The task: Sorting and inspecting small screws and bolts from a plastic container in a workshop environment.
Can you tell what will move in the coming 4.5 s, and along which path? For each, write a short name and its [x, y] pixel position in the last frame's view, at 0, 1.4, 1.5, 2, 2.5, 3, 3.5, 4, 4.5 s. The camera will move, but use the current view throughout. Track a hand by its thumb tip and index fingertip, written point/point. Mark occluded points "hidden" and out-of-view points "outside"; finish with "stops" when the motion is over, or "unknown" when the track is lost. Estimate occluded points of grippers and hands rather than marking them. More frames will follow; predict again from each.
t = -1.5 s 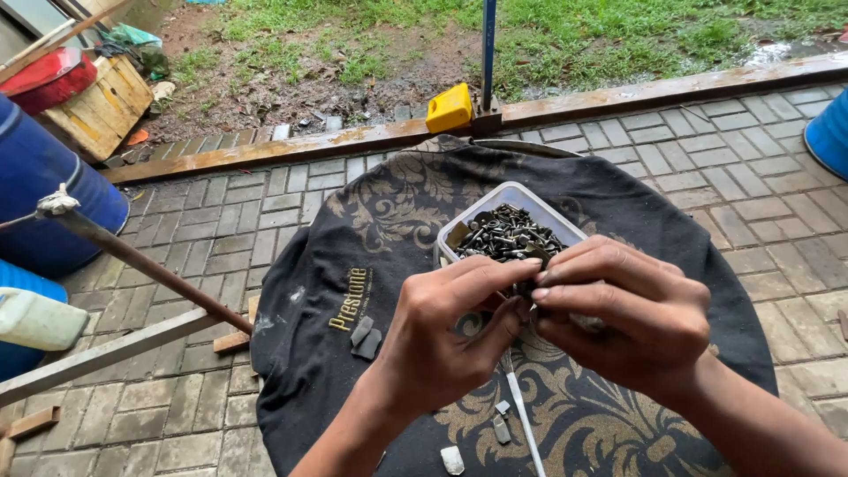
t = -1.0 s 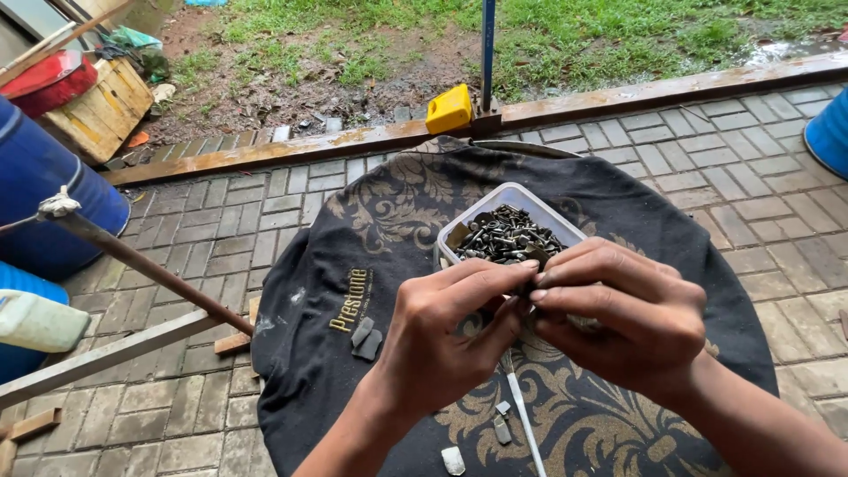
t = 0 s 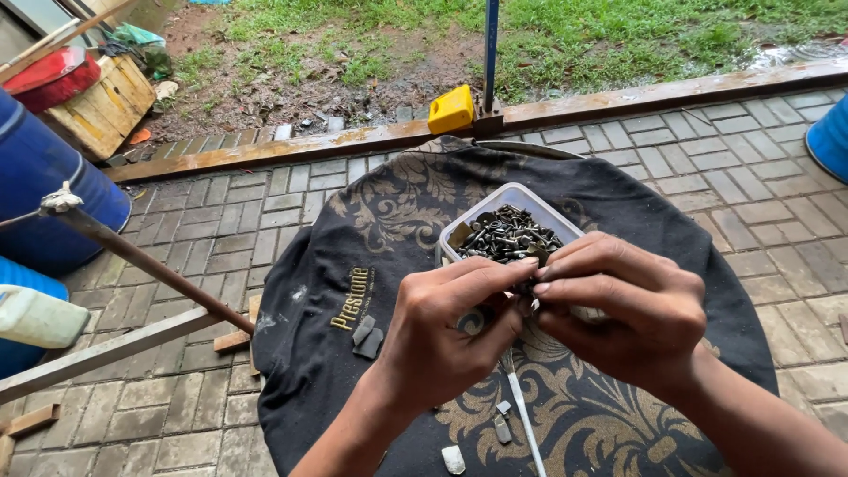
small metal bolt: [525, 290] [513, 266] [514, 267] [516, 274] [513, 278] [515, 280] stops
small grey sandpaper scrap: hidden [538, 264] [533, 271] [530, 272] [526, 278] [526, 280] [528, 278] [529, 282] [527, 286]
left hand: [524, 305]/[535, 263] [511, 283]/[525, 249] [510, 286]/[524, 253] [516, 293]/[528, 256] [519, 295]/[525, 259] [520, 300]/[523, 264] [525, 298]/[525, 268] stops
right hand: [533, 314]/[538, 295] [537, 293]/[542, 278] [540, 284]/[543, 280] [539, 294]/[541, 280] [526, 296]/[535, 284] [529, 303]/[541, 290] [538, 293]/[542, 281] [539, 293]/[540, 286] [540, 297]/[535, 293]

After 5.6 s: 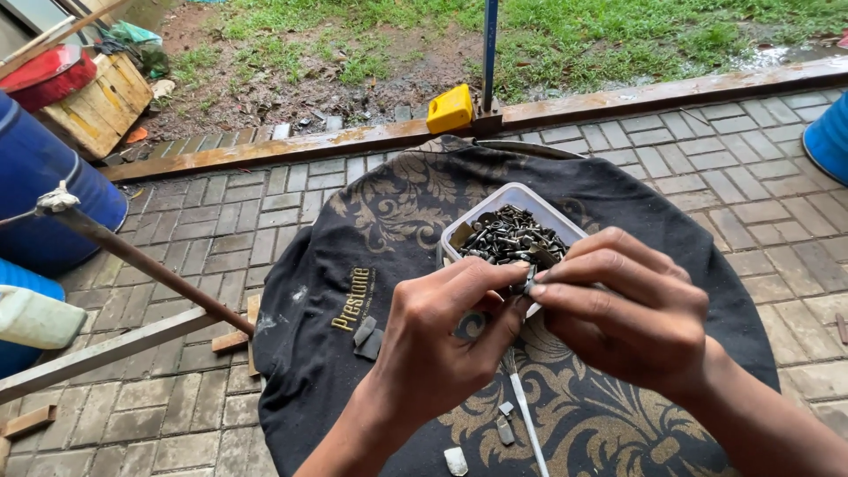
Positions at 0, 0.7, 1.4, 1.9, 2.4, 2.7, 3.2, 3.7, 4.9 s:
right hand: [545, 297]/[537, 294] [546, 298]/[537, 294] [540, 309]/[537, 299] [529, 308]/[534, 306] [537, 309]/[538, 310] [535, 313]/[536, 306] [537, 303]/[538, 300] [537, 293]/[544, 288] [538, 301]/[538, 282]

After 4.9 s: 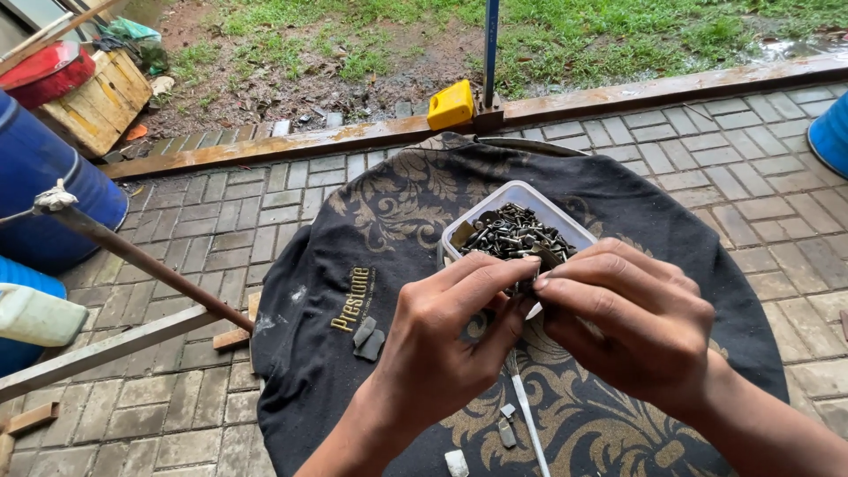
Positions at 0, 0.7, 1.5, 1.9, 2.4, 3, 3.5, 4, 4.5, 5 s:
small metal bolt: [525, 285] [522, 284] [513, 284] [507, 264] [484, 248] [491, 258] [484, 256] [492, 272] stops
small grey sandpaper scrap: hidden [533, 275] hidden hidden hidden [516, 269] [530, 266] [525, 271] [521, 276] [521, 284]
left hand: [526, 297]/[540, 265] [523, 299]/[533, 267] [516, 303]/[525, 266] [512, 277]/[520, 246] [483, 259]/[495, 234] [496, 279]/[499, 243] [490, 275]/[490, 239] [500, 290]/[509, 254] [498, 286]/[510, 253] [503, 291]/[515, 256]
right hand: [541, 306]/[541, 286] [535, 309]/[535, 289] [537, 296]/[535, 286] [526, 280]/[520, 262] [503, 248]/[499, 241] [532, 282]/[513, 256] [531, 272]/[535, 264] [521, 279]/[517, 264] [523, 286]/[534, 277] [530, 301]/[526, 279]

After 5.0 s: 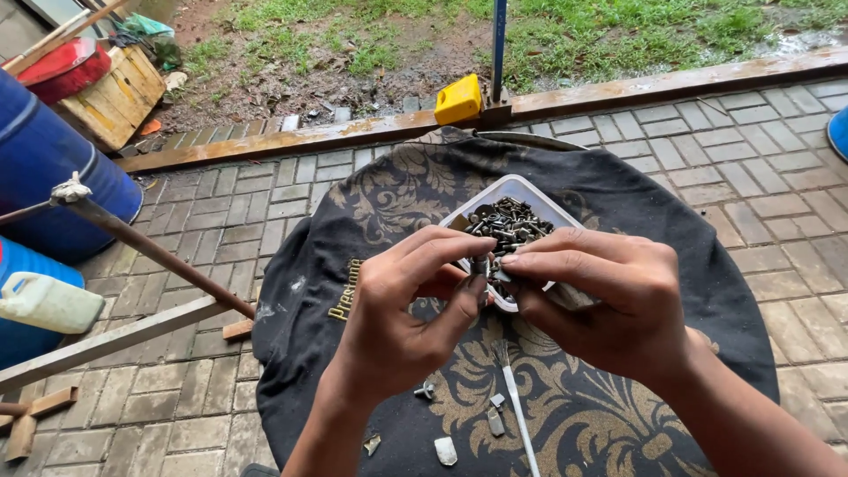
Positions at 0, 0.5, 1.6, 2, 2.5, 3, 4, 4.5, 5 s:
small metal bolt: [480, 264] [490, 269] [493, 274] stops
left hand: [484, 280]/[496, 246] [494, 290]/[504, 253] [499, 294]/[509, 255] [501, 291]/[507, 254] [499, 296]/[505, 257] [499, 294]/[510, 248] [506, 299]/[507, 255] [503, 294]/[503, 256] [500, 294]/[507, 257]
right hand: [512, 291]/[508, 269] [513, 288]/[512, 268] [516, 292]/[515, 272] [514, 289]/[516, 269] [516, 291]/[518, 272] [516, 286]/[514, 272] [518, 297]/[522, 282] [512, 305]/[516, 286] [509, 306]/[517, 287]

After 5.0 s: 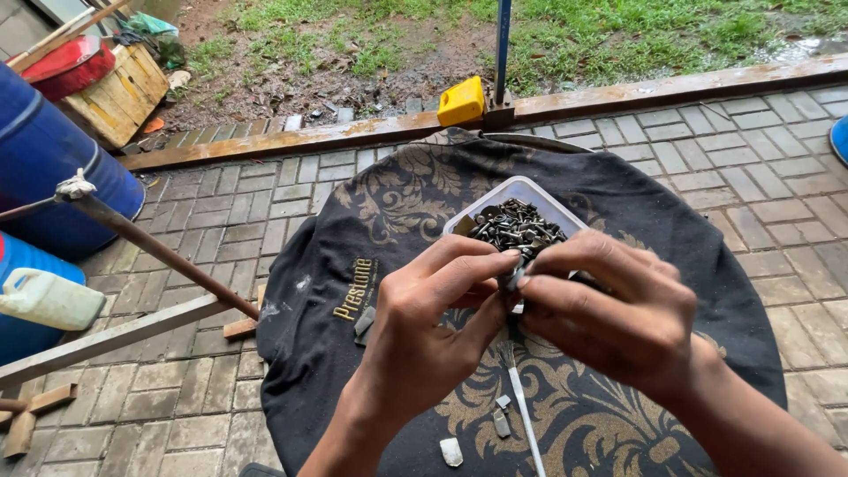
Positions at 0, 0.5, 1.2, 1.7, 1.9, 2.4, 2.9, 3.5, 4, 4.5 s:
small metal bolt: [506, 281] [505, 279] [507, 278] [508, 278] [508, 278] [508, 277] [510, 275] [483, 257] hidden hidden
left hand: [510, 295]/[518, 257] [510, 298]/[517, 259] [510, 296]/[521, 255] [506, 293]/[523, 256] [506, 293]/[523, 255] [508, 290]/[522, 255] [507, 287]/[523, 253] [490, 270]/[499, 235] [465, 266]/[495, 258] [460, 275]/[501, 263]
right hand: [520, 307]/[528, 288] [521, 301]/[525, 280] [522, 304]/[526, 285] [523, 310]/[526, 295] [521, 306]/[525, 292] [519, 309]/[523, 287] [522, 294]/[532, 279] [503, 294]/[497, 295] [536, 279]/[528, 266] [546, 258]/[530, 257]

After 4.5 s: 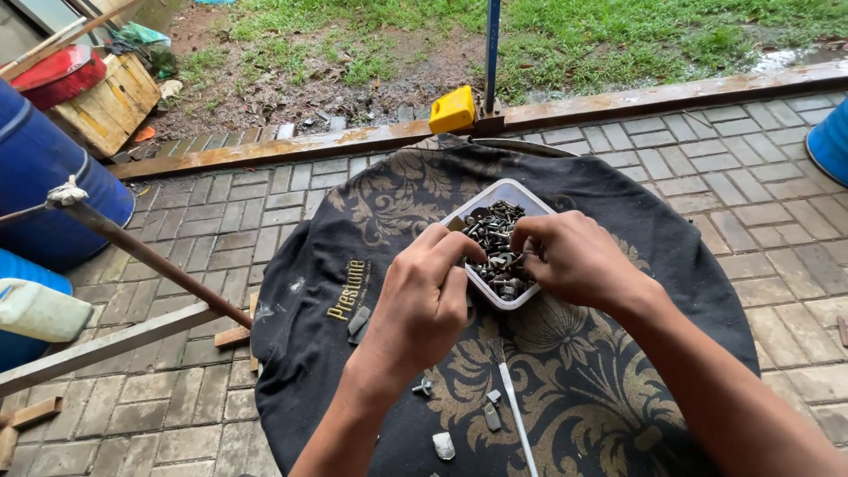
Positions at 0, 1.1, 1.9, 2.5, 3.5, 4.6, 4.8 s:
small dark brown sandpaper scrap: hidden [499, 283] [495, 275] [496, 262] [509, 271] [504, 278] [507, 262]
left hand: [448, 272]/[487, 261] [484, 279]/[494, 261] [484, 282]/[489, 291] [502, 293]/[477, 308] [480, 273]/[481, 299] [491, 282]/[492, 279] [455, 275]/[502, 241]
right hand: [532, 258]/[517, 257] [507, 287]/[500, 296] [495, 274]/[504, 297] [515, 275]/[522, 305] [531, 277]/[520, 286] [510, 289]/[507, 285] [516, 278]/[512, 267]

